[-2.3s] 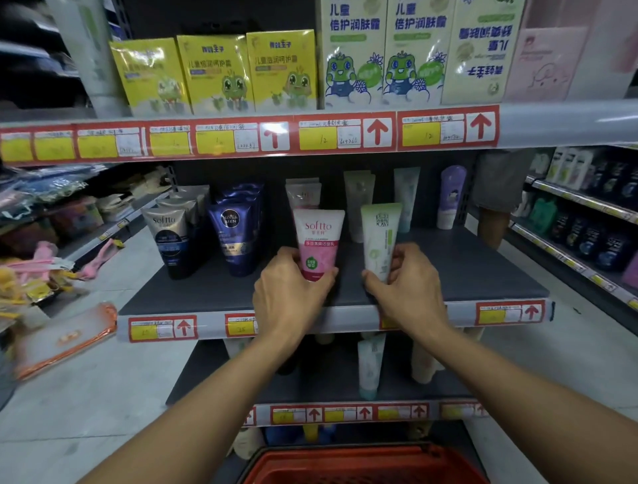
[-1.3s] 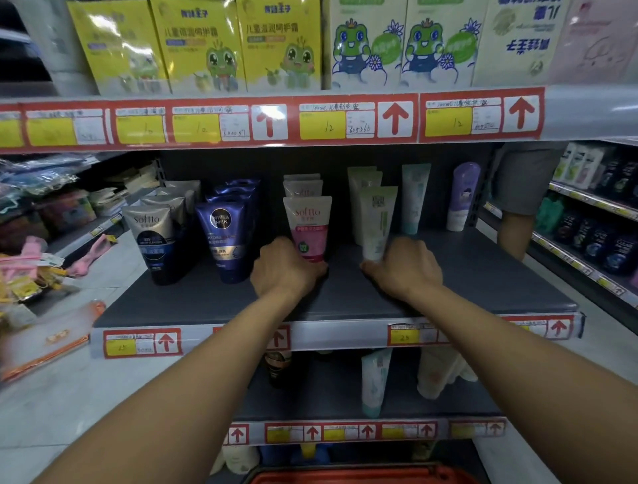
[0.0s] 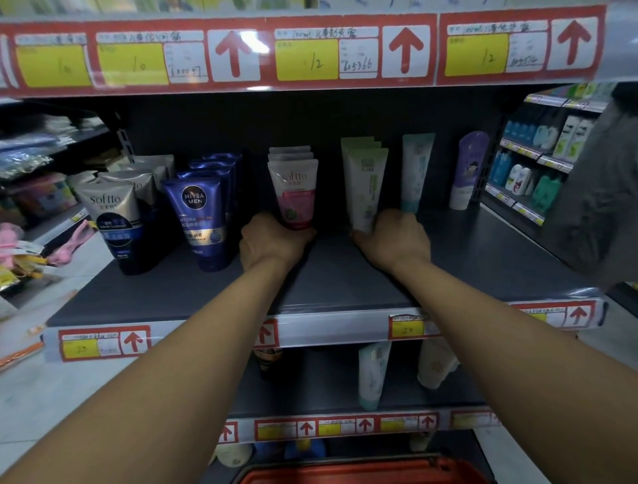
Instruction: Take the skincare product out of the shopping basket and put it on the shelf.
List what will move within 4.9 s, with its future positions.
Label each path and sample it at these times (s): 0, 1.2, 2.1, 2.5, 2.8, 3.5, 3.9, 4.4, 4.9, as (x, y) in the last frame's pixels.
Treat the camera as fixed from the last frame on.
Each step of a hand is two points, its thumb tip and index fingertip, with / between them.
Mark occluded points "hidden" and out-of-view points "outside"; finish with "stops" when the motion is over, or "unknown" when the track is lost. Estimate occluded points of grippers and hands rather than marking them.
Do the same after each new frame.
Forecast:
left hand: (317, 228)/(283, 226) (320, 275)/(297, 249) (332, 405)/(322, 365) (332, 477)/(332, 441) outside outside outside outside outside
right hand: (352, 232)/(374, 234) (370, 259)/(380, 244) (394, 416)/(398, 383) (407, 477)/(413, 461) outside outside outside outside outside

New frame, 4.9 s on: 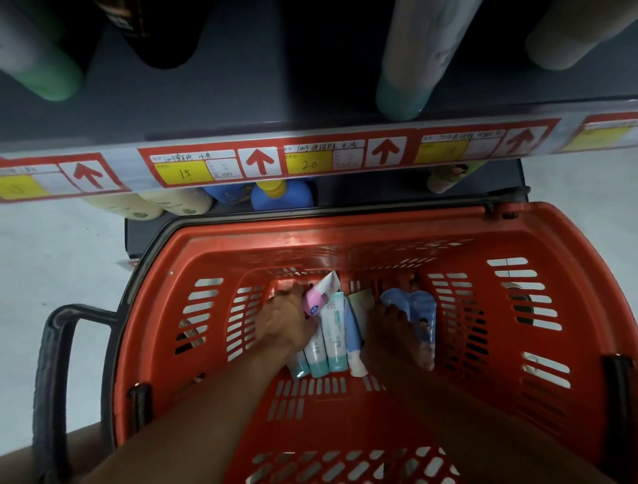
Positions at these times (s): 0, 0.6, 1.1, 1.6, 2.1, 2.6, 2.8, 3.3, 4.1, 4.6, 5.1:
pink and white Softto tube with blue dot: (320, 294) (318, 299) (324, 305) (328, 310) (309, 304) (248, 301) hidden hidden hidden hidden hidden
light green and white tube: (363, 311) (371, 308) (380, 298) (413, 300) (423, 293) (441, 239) (523, 158) hidden hidden hidden hidden
left hand: (316, 312)/(305, 289) (317, 320)/(300, 301) (324, 335)/(323, 317) (341, 374)/(332, 332) (341, 373)/(299, 326) (383, 477)/(222, 427) unknown
right hand: (370, 339)/(384, 307) (380, 309)/(377, 305) (387, 314)/(395, 291) (392, 359)/(406, 321) (390, 372)/(417, 308) (411, 368)/(489, 299) (455, 368)/(619, 275) unknown

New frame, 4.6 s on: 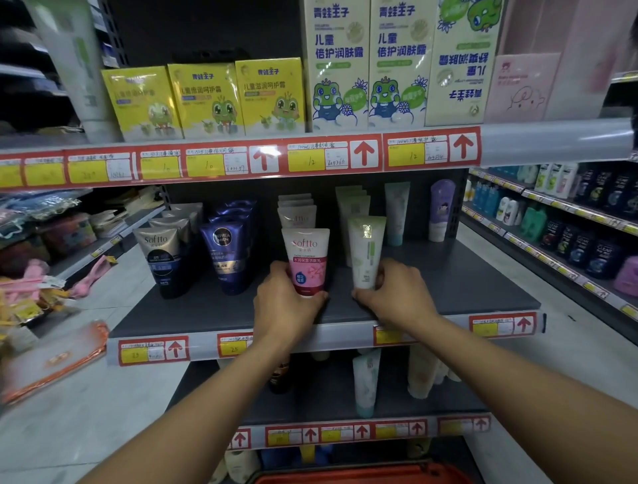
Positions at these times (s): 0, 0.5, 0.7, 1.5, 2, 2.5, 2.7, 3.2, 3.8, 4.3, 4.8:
pink and white Softto tube with blue dot: (306, 260) (305, 247) (305, 245) (301, 244) (298, 242) (298, 248) stops
light green and white tube: (366, 253) (359, 241) (357, 238) (355, 234) (355, 234) (353, 241) stops
left hand: (326, 293)/(293, 273) (326, 280)/(291, 261) (323, 277)/(296, 259) (317, 273)/(295, 261) (314, 268)/(292, 261) (306, 276)/(289, 269) (303, 278)/(281, 260) (297, 315)/(291, 282) (343, 443)/(345, 417) outside outside
right hand: (353, 292)/(370, 278) (345, 279)/(361, 264) (343, 275)/(362, 262) (345, 274)/(360, 267) (342, 276)/(361, 268) (369, 275)/(376, 263) (389, 278)/(386, 267) (390, 309)/(385, 296) (384, 436)/(380, 420) outside outside

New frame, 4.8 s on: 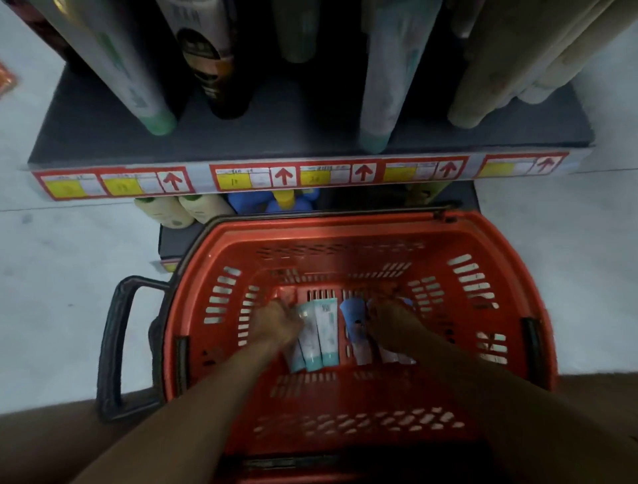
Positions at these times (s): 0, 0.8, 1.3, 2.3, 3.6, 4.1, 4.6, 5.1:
white and teal tube: (293, 355) (284, 325) (290, 312) (396, 290) hidden hidden hidden outside
blue cartoon tube: (356, 327) (352, 317) (357, 309) (487, 244) hidden hidden outside outside
left hand: (300, 316)/(293, 321) (303, 342)/(281, 338) (312, 327)/(287, 326) (394, 299)/(351, 258) unknown
right hand: (369, 317)/(371, 312) (351, 337)/(372, 308) (355, 331)/(361, 323) (465, 295)/(489, 277) unknown

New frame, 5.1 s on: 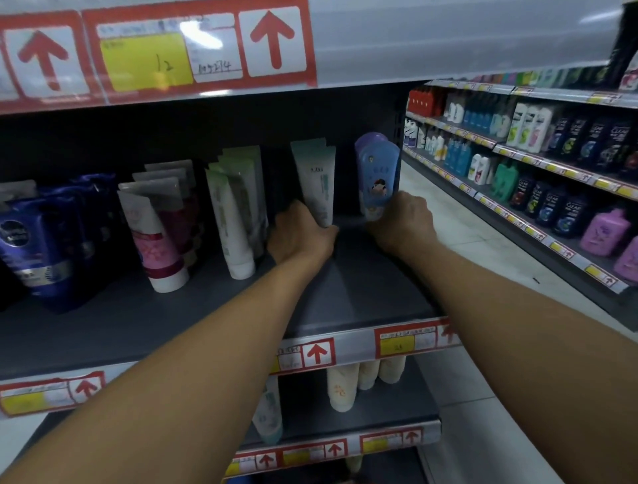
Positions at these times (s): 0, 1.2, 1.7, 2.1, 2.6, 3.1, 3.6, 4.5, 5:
left hand: (335, 227)/(302, 214) (330, 222)/(297, 211) (332, 230)/(295, 212) (337, 261)/(300, 224) (265, 300)/(244, 246) (157, 401)/(134, 351) outside/(187, 462) outside outside
right hand: (364, 226)/(390, 207) (364, 222)/(387, 210) (359, 221)/(399, 203) (369, 253)/(383, 219) (368, 292)/(383, 256) (295, 383)/(308, 348) outside/(289, 455) outside unknown

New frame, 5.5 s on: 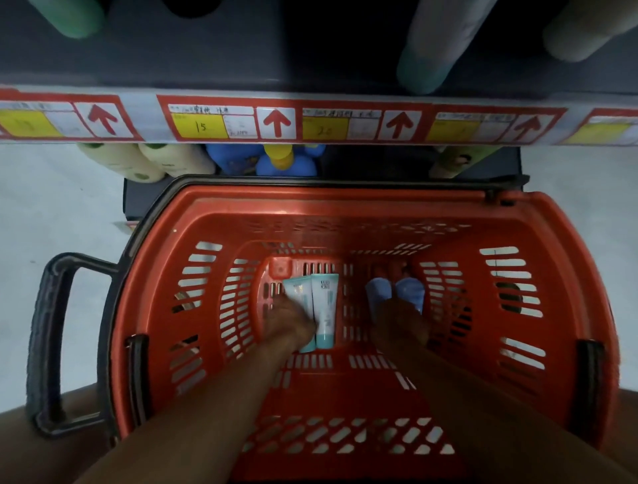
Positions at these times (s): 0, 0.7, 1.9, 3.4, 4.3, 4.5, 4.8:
blue cartoon tube: (379, 298) (374, 291) outside hidden hidden hidden hidden
left hand: (316, 318)/(279, 297) (318, 317)/(294, 304) (517, 343)/(464, 296) unknown
right hand: (376, 319)/(382, 315) (378, 313)/(388, 306) outside unknown

